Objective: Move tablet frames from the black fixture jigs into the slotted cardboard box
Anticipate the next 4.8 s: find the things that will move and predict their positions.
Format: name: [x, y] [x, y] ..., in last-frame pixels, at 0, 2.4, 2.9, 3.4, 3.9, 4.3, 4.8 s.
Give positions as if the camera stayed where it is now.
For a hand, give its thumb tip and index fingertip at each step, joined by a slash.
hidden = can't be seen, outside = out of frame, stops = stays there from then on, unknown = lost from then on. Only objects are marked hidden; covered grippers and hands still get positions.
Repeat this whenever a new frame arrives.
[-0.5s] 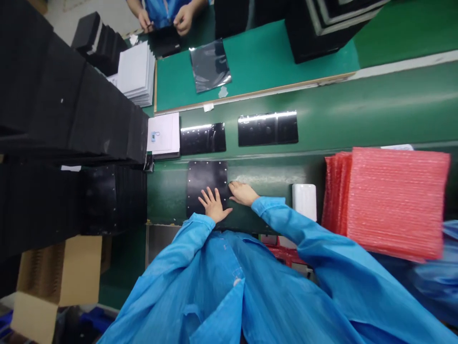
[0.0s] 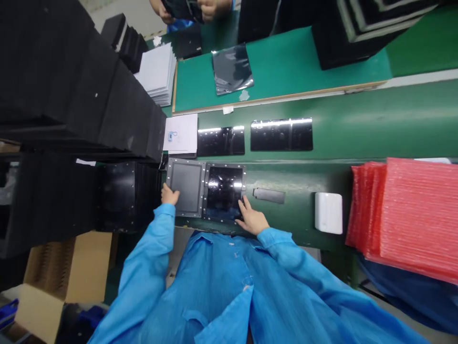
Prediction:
glossy black glass panel: [220, 141] [228, 199] [227, 196] [223, 195] [224, 198] [224, 198] [222, 195]
left hand: [178, 193]/[169, 183] [198, 237]/[201, 236] [193, 233]/[195, 224] [211, 200]/[205, 181] [217, 185]/[213, 173] [218, 225]/[225, 221] [176, 184]/[176, 183]
right hand: [237, 217]/[238, 201] [235, 179]/[235, 179] [234, 185]/[240, 179] [235, 208]/[244, 212] [238, 172]/[244, 172] [232, 180]/[225, 175] [224, 205]/[238, 197]

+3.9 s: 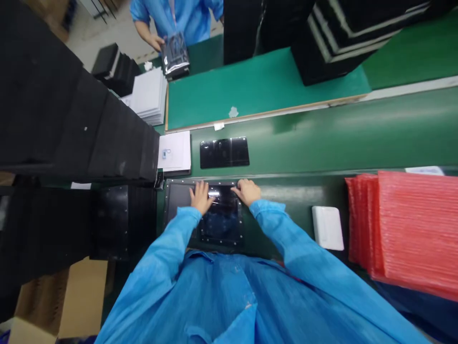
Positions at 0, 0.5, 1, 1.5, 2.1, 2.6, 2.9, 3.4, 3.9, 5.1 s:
black hinged fixture jig: [220, 213] [220, 213] [212, 213] [221, 216] [205, 219] hidden hidden hidden hidden hidden
black hinged fixture jig: [110, 223] [110, 223] [110, 223] [110, 223] [130, 223] [219, 215] stops
flat metal pry tool: [266, 209] [266, 209] [266, 209] [266, 209] [266, 209] [266, 209] [262, 207] [249, 210] [274, 212] [274, 212]
black tablet frame: hidden hidden hidden hidden hidden hidden hidden hidden [219, 210] [156, 221]
left hand: [213, 199]/[209, 187] [216, 242]/[223, 236] [171, 202]/[172, 200] [220, 255]/[218, 252] [111, 221]/[107, 215] [203, 208]/[203, 207] [239, 230]/[226, 207] [239, 233]/[223, 204] [200, 210]/[190, 199] [137, 259]/[145, 254]
right hand: [233, 186]/[239, 185] [228, 193]/[221, 189] [221, 222]/[234, 211] [237, 208]/[235, 209] [149, 217]/[155, 204] [242, 213]/[247, 200] [252, 213]/[254, 202] [252, 219]/[247, 210] [230, 219]/[234, 210] [217, 179]/[225, 170]

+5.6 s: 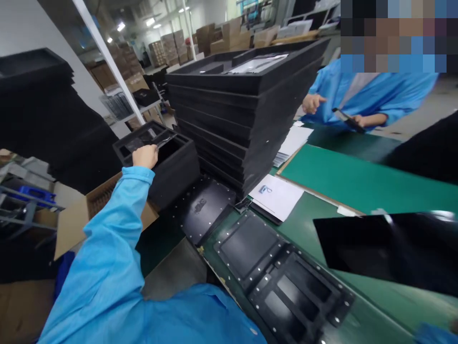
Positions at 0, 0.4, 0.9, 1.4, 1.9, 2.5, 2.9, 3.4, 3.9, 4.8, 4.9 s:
black hinged fixture jig: [295, 298] [295, 298] [295, 298] [295, 298] [295, 298] [295, 298] [294, 290] [297, 288] [315, 307] hidden hidden
black hinged fixture jig: [203, 207] [203, 207] [203, 207] [203, 207] [203, 207] [203, 207] [203, 207] [203, 207] [203, 207] [288, 289] [294, 295]
glossy black glass panel: [315, 250] [307, 268] [295, 294] [299, 295] [317, 300] [327, 304] [317, 284] [317, 284] hidden hidden hidden
left hand: [163, 149]/[159, 151] [201, 200]/[203, 197] [248, 296]/[249, 288] [259, 293]/[261, 272] [297, 248]/[295, 241] [263, 324]/[270, 329] [252, 252]/[252, 241] [268, 271]/[271, 271] [279, 311]/[280, 299] [263, 254]/[265, 258] [277, 262]/[276, 265]

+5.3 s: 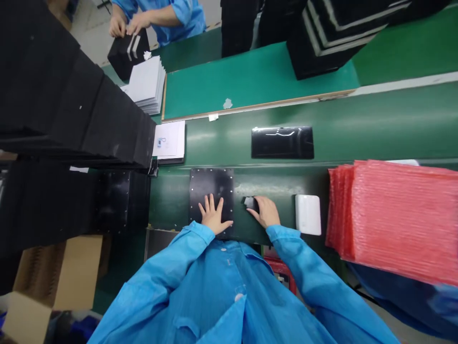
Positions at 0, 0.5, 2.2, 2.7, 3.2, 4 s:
flat metal pry tool: [254, 203] [242, 202] hidden hidden [247, 201] [247, 201]
glossy black glass panel: [282, 142] [282, 142] hidden hidden [214, 200] [215, 194]
left hand: [230, 221]/[220, 198] [220, 222]/[206, 192] outside outside [171, 232]/[174, 235] [196, 219]/[192, 202]
right hand: [245, 206]/[247, 198] [238, 205]/[235, 192] unknown

